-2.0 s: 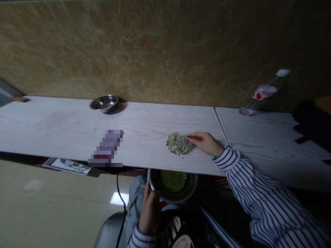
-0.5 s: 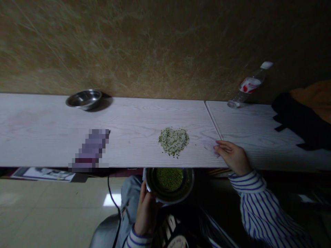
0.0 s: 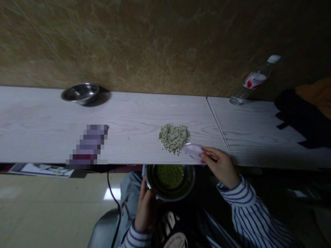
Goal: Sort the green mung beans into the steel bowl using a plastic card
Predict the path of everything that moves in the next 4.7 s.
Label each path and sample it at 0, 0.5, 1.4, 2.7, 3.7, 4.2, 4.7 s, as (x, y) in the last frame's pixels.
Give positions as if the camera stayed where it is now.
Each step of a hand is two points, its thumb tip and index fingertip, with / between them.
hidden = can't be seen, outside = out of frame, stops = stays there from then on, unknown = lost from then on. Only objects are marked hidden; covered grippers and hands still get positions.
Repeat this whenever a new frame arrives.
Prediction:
clear plastic card: (194, 151) (194, 155) (190, 154) (188, 152) (183, 152) (179, 156) (185, 154)
right hand: (200, 154)/(200, 149) (202, 158)/(201, 153) (200, 155)/(198, 151) (197, 153)/(194, 149) (192, 152)/(188, 149) (187, 155)/(183, 150) (192, 155)/(189, 151)

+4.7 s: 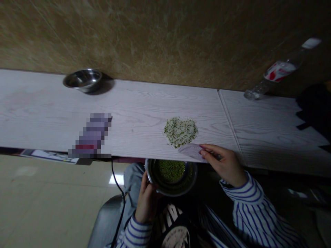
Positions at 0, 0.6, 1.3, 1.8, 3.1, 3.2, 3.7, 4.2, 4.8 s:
clear plastic card: (191, 151) (192, 142) (187, 142) (187, 145) (187, 152) (187, 152) (189, 150) (188, 152) (184, 148)
right hand: (200, 152)/(195, 147) (201, 143)/(197, 138) (197, 144)/(192, 138) (197, 147)/(192, 142) (198, 153)/(193, 149) (198, 153)/(193, 148) (199, 152)/(195, 147) (199, 153)/(194, 149) (195, 150)/(190, 145)

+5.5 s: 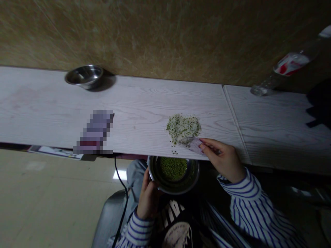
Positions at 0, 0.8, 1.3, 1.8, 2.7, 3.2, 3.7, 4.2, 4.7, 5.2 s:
clear plastic card: (191, 143) (184, 145) (179, 148) (178, 145) (186, 141) (175, 142) (196, 134) (187, 139) (201, 142) (205, 147)
steel bowl of mung beans: (174, 173) (171, 172) (169, 171) (167, 171) (164, 171) (163, 171) (167, 172) (167, 172) (170, 172) (174, 173)
left hand: (158, 179)/(153, 164) (156, 179)/(150, 164) (153, 180)/(149, 164) (152, 179)/(146, 163) (150, 179)/(143, 163) (150, 178)/(143, 164) (153, 178)/(148, 163) (154, 179)/(147, 163) (156, 178)/(150, 163) (158, 177)/(153, 164)
right hand: (201, 145)/(197, 140) (194, 146)/(189, 140) (189, 148)/(184, 142) (187, 146)/(183, 140) (197, 144)/(192, 138) (185, 146)/(179, 140) (205, 139)/(202, 133) (199, 142)/(193, 138) (211, 146)/(207, 141) (216, 151)/(212, 146)

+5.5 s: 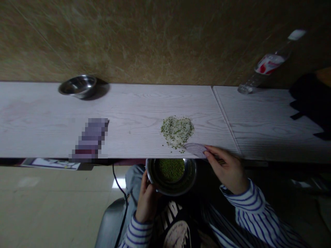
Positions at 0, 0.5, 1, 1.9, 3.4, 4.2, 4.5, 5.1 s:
clear plastic card: (196, 149) (194, 150) (196, 151) (194, 150) (189, 147) (183, 149) (178, 151) (183, 145)
right hand: (207, 153)/(203, 148) (206, 153)/(202, 149) (208, 154)/(204, 149) (206, 154)/(202, 149) (198, 149)/(194, 144) (194, 150)/(189, 145) (189, 151)/(184, 147) (192, 148)/(190, 142)

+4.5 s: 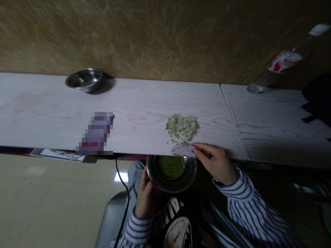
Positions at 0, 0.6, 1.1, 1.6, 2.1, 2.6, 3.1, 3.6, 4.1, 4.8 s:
clear plastic card: (183, 149) (188, 143) (169, 143) (181, 126) (167, 122) (175, 128) (189, 128) (181, 130) (178, 138) (175, 144)
right hand: (195, 149)/(189, 145) (197, 146)/(195, 141) (179, 148)/(172, 140) (192, 130)/(185, 125) (175, 115)/(170, 117) (185, 121)/(180, 124) (195, 123)/(189, 123) (193, 132)/(187, 130) (189, 141)/(182, 138) (189, 147)/(180, 143)

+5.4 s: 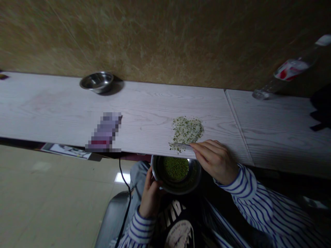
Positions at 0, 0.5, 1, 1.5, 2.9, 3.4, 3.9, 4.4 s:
clear plastic card: (183, 146) (186, 150) (191, 153) (191, 154) (189, 154) (188, 154) (185, 156) (186, 152)
right hand: (195, 151)/(187, 146) (197, 153)/(190, 149) (202, 156)/(195, 152) (203, 157)/(196, 155) (202, 156)/(193, 153) (202, 157)/(191, 154) (200, 158)/(191, 155) (199, 155)/(192, 151)

